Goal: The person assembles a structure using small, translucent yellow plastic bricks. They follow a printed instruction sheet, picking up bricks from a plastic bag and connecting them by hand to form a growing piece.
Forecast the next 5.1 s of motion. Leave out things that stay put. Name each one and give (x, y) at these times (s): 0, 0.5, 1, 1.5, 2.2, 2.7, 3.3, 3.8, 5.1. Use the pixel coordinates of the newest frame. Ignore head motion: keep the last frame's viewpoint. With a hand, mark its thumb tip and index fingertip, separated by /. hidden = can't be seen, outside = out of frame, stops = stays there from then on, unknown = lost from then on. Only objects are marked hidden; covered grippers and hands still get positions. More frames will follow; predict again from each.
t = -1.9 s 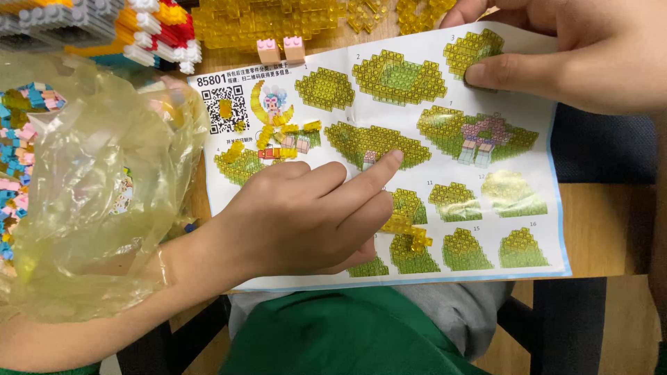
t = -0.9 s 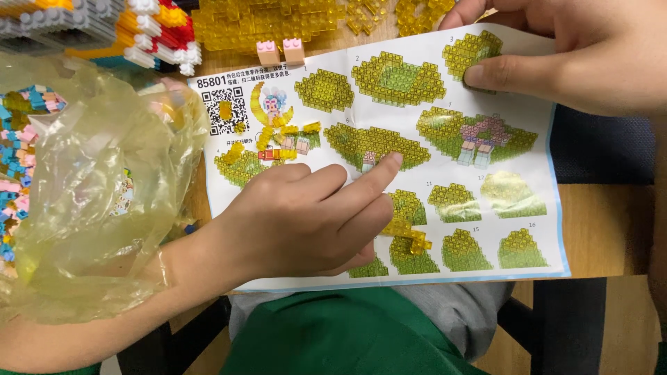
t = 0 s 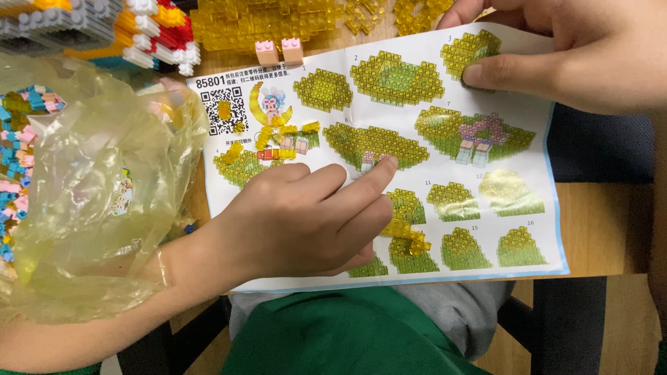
left hand: (360, 225)/(358, 210) (361, 227)/(353, 213) (354, 223)/(352, 213) (360, 225)/(353, 212) (385, 225)/(369, 212) (382, 229)/(367, 208) (376, 227)/(365, 205) (375, 227)/(359, 208) (364, 226)/(368, 207)
right hand: (469, 72)/(447, 35) (469, 71)/(445, 34) (470, 70)/(446, 36) (472, 71)/(446, 32) (471, 70)/(446, 36) (469, 69)/(443, 40) (469, 71)/(442, 39) (471, 70)/(444, 38) (452, 100)/(458, 36)

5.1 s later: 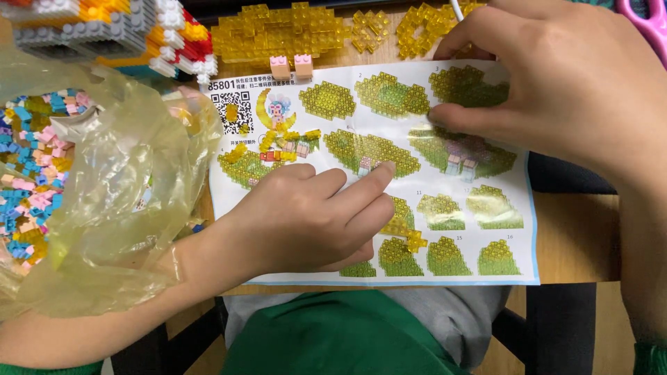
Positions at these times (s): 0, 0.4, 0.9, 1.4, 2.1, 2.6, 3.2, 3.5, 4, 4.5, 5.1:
long translucent yellow brick strip: (396, 231) (397, 223) (348, 141) (351, 105) (349, 93) (349, 102) (351, 102) (353, 105) (360, 108) (362, 115) (366, 120)
left hand: (354, 225)/(358, 208) (355, 215)/(365, 201) (326, 136)/(331, 118) (337, 106)/(333, 84) (340, 102)/(328, 68) (340, 109)/(328, 76) (339, 109)/(331, 76) (340, 112)/(335, 76) (346, 114)/(336, 84) (345, 128)/(340, 92) (348, 131)/(339, 96)
right hand: (444, 114)/(454, 55) (440, 103)/(465, 42) (435, 73)/(451, 83) (413, 108)/(400, 113) (414, 89)/(406, 96) (422, 102)/(412, 108) (442, 92)/(407, 111) (421, 102)/(411, 120) (408, 141)/(403, 110) (401, 146)/(401, 133) (403, 153)/(403, 140)

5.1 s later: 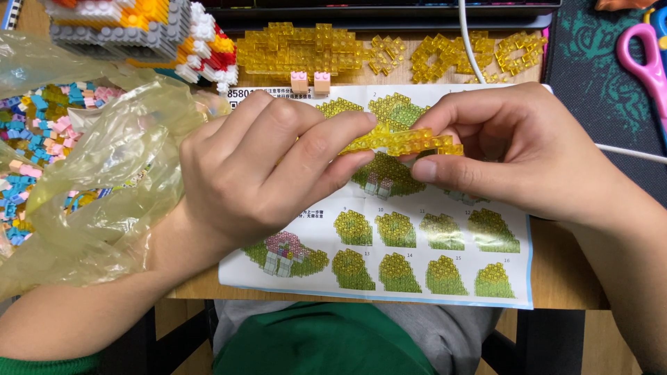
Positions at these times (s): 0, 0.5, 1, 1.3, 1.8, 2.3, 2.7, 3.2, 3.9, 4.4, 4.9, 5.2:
long translucent yellow brick strip: (390, 140) (394, 154) (387, 132) (397, 133) (381, 143) (381, 138) (380, 133) (384, 125) (365, 227) (380, 214) (345, 214) (366, 206)
left hand: (370, 148)/(363, 115) (366, 168)/(369, 126) (375, 157)/(352, 123) (371, 166)/(374, 118) (366, 148)/(375, 128) (372, 141)/(371, 125) (373, 143)/(366, 126) (377, 141)/(367, 134) (374, 236)/(386, 228) (399, 307)/(372, 205) (398, 333)/(369, 212) (340, 271)/(326, 192)
right hand: (416, 173)/(416, 161) (420, 187)/(414, 170) (413, 139)/(417, 117) (406, 140)/(421, 131) (388, 155)/(405, 143) (394, 144)/(406, 136) (390, 145)/(400, 125) (390, 153)/(402, 139) (434, 81)/(418, 64) (432, 117)/(418, 110) (400, 235)/(389, 210) (399, 220)/(396, 204)

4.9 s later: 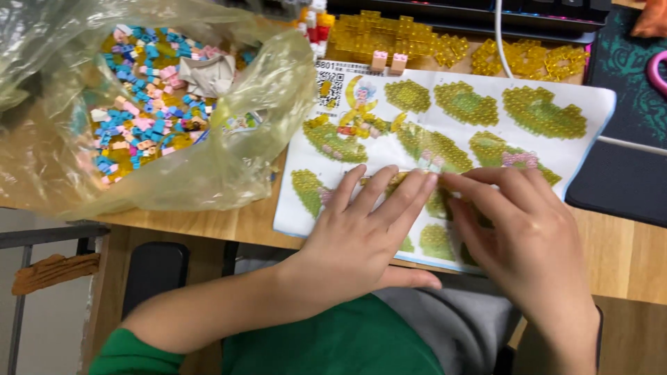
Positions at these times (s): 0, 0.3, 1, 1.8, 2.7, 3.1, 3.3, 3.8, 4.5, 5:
long translucent yellow brick strip: (406, 178) (423, 175) (422, 176) (418, 173) (423, 175) (444, 182) (439, 177) (438, 172) (451, 176) (452, 178)
small translucent yellow brick: (325, 89) (325, 89) (323, 89) (320, 89) (379, 147) hidden hidden hidden hidden hidden
left hand: (442, 289)/(430, 176) (402, 222)/(401, 150) (308, 121)/(343, 84) (302, 126)/(322, 74) (371, 165)/(383, 132) (425, 205)/(449, 196) (431, 197)/(448, 179) (424, 191)/(426, 184) (439, 177)/(440, 173) (440, 173)/(437, 173)
right hand: (454, 200)/(447, 177) (452, 189)/(452, 174) (446, 194)/(449, 176) (446, 195)/(450, 174) (444, 195)/(448, 175) (451, 189)/(453, 170) (450, 192)/(457, 171) stops

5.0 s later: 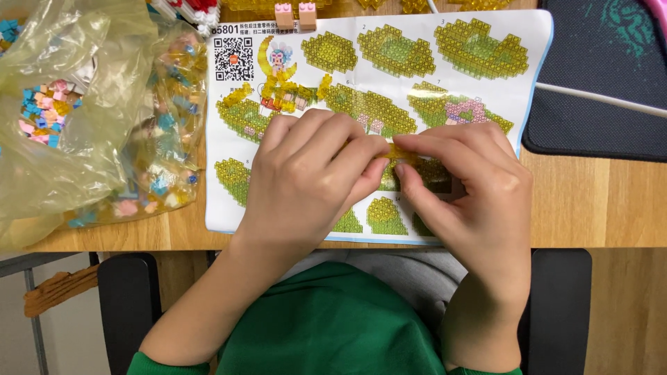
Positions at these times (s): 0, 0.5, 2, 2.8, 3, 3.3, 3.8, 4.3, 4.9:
long translucent yellow brick strip: (395, 152) (396, 155) (403, 154) hidden hidden hidden hidden (398, 153) (378, 156)
left hand: (381, 148)/(375, 150) (386, 143)/(374, 148) (381, 128)/(372, 154) (374, 134)/(380, 172) (375, 136)/(381, 172) (371, 131)/(378, 169) (379, 136)/(382, 173) (386, 145)/(363, 151) (391, 161)/(384, 156)

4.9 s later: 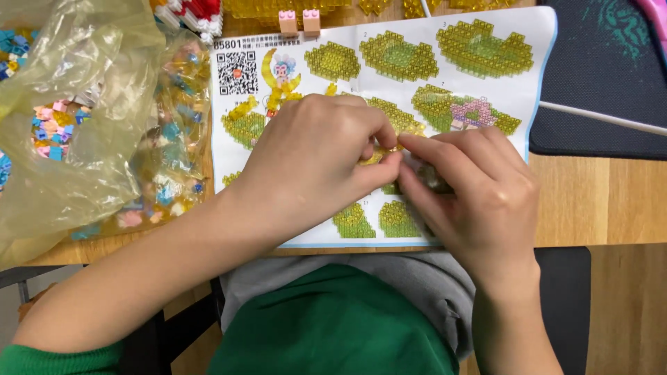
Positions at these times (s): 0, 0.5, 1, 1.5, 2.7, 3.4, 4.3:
long translucent yellow brick strip: (379, 153) (384, 150) (429, 106) (409, 90) (406, 101) (408, 95) (405, 99)
small translucent yellow brick: hidden (487, 158) (505, 79) (445, 90) (433, 89) (427, 90) (425, 94)
left hand: (393, 158)/(386, 153) (382, 161)/(385, 154) (440, 100)/(450, 37) (406, 115)/(420, 23) (407, 109)/(427, 30) (401, 95)/(418, 28) (402, 94)/(407, 48)
right hand: (402, 151)/(409, 141) (470, 154)/(509, 169) (495, 91)/(517, 52) (450, 106)/(475, 63) (438, 101)/(468, 81) (428, 108)/(468, 88) (426, 110)/(462, 95)

